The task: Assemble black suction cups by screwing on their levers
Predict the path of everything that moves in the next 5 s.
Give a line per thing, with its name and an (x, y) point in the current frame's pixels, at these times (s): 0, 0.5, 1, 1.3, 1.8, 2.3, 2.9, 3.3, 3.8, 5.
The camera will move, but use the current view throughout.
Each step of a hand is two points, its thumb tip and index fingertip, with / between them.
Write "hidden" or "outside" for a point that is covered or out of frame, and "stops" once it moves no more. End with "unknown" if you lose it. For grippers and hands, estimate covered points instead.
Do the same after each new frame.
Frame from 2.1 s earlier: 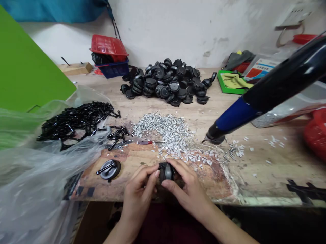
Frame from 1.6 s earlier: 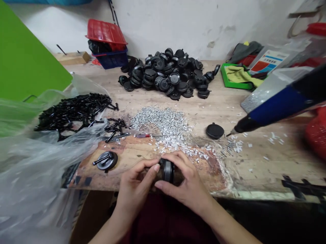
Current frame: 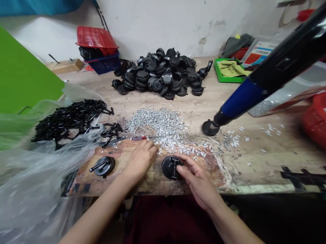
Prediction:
black suction cup with lever: (172, 167) (172, 164) (169, 166) (170, 169) (171, 169) (172, 168) (170, 168) (152, 167) (131, 153) (144, 163)
left hand: (158, 152)/(159, 155) (161, 152)/(161, 150) (164, 168)/(164, 165) (165, 170)/(165, 170) (166, 169)/(167, 165) (164, 174)/(170, 168) (165, 177)/(171, 163) (158, 173)/(150, 154) (131, 153)/(134, 150) (153, 166)/(149, 152)
right hand: (178, 166)/(174, 155) (178, 164)/(175, 150) (175, 167)/(171, 152) (177, 168)/(169, 153) (175, 169)/(172, 154) (175, 168)/(172, 153) (173, 168)/(171, 153) (154, 167)/(155, 157) (146, 129)/(146, 131) (154, 154)/(148, 157)

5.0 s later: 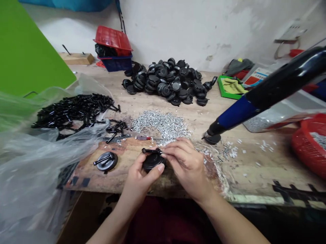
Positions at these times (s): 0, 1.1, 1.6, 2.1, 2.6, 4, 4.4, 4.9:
black suction cup with lever: (153, 161) (174, 166) (170, 167) (170, 167) (171, 167) stops
blue and black electric screwdriver: (239, 112) (299, 125) (289, 155) (270, 217) (267, 215) (271, 222) (269, 219) (267, 220)
left hand: (162, 164)/(158, 152) (183, 168)/(177, 162) (179, 168)/(174, 163) (179, 167)/(175, 163) (183, 168)/(177, 166) (183, 167)/(178, 167) (184, 168)/(179, 167) (187, 170)/(180, 169)
right hand: (166, 153)/(160, 155) (255, 136)/outside unknown

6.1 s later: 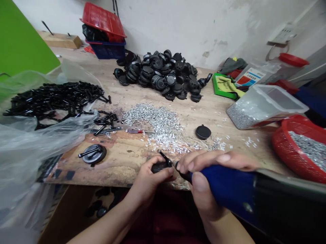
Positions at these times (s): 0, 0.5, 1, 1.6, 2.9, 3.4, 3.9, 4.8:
black suction cup with lever: (161, 166) (161, 164) (155, 165) (66, 185) hidden hidden hidden hidden
black suction cup with lever: (94, 154) (94, 154) (94, 154) (35, 162) hidden hidden hidden hidden
blue and black electric screwdriver: (232, 188) (240, 158) (253, 114) stops
left hand: (175, 168)/(168, 166) (175, 167)/(167, 165) (166, 171)/(162, 160) (84, 183)/(78, 170) unknown
right hand: (195, 172)/(221, 163) (206, 144)/(230, 117) (163, 163)/(166, 151) (83, 163)/(79, 159) (90, 176)/(88, 171) (166, 95)/(169, 91) (161, 89)/(166, 83) (141, 177)/(153, 157)

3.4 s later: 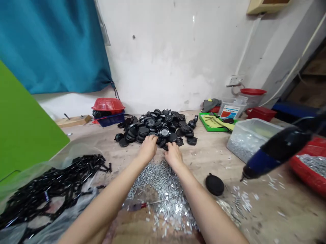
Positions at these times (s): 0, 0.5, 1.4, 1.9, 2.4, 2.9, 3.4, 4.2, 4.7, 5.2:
left hand: (158, 144)/(159, 139) (158, 141)/(159, 133) outside outside outside/(148, 243) outside/(150, 242) outside/(157, 243) (154, 220)/(158, 218) (106, 207)/(111, 203) (112, 200)/(112, 196)
right hand: (164, 150)/(166, 145) (159, 144)/(161, 137) outside outside outside outside outside (170, 213)/(167, 215) (172, 211)/(171, 217) (171, 207)/(167, 211)

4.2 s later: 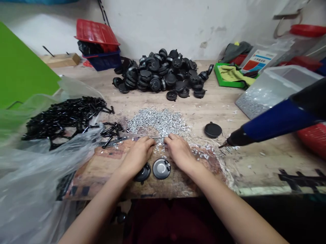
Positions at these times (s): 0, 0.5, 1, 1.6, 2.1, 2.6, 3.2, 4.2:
black suction cup: (161, 169) (161, 169) (161, 169) (161, 169) (161, 169) (164, 170) (164, 167) (170, 175)
black plastic lever: hidden hidden hidden (159, 155) (163, 161) (160, 169) (170, 167) hidden
left hand: (155, 147)/(158, 147) (113, 135)/(117, 134) (117, 130)/(117, 128) (161, 158)/(161, 150) (163, 166)/(166, 157) (163, 170)/(164, 167) (166, 173)/(170, 167) (164, 173)/(167, 164)
right hand: (168, 145)/(166, 146) (171, 144)/(169, 148) (170, 141)/(167, 144) (164, 155)/(168, 153) (162, 160)/(170, 154) (171, 169)/(166, 161) (170, 168)/(165, 162) (166, 195)/(174, 159)

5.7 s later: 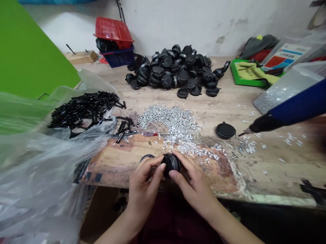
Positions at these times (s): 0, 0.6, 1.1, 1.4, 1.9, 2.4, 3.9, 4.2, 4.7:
black suction cup: (171, 165) (169, 156) (172, 151) (173, 152) (179, 149) (184, 153) (184, 162) (183, 164) (180, 171)
black plastic lever: hidden (170, 156) (174, 153) (176, 154) (183, 154) (187, 157) (187, 164) (185, 165) (178, 170)
left hand: (163, 169)/(165, 160) (155, 137)/(157, 138) (158, 122)/(160, 123) (169, 130)/(168, 131) (170, 129)/(169, 131) (179, 148)/(185, 146) (177, 158)/(182, 155) (176, 160)/(179, 158) (171, 164)/(173, 165)
right hand: (172, 173)/(171, 153) (176, 157)/(172, 146) (178, 152)/(175, 140) (179, 153)/(176, 142) (185, 151)/(183, 138) (190, 152)/(185, 139) (187, 158)/(181, 145) (187, 161)/(179, 149) (183, 164)/(174, 159)

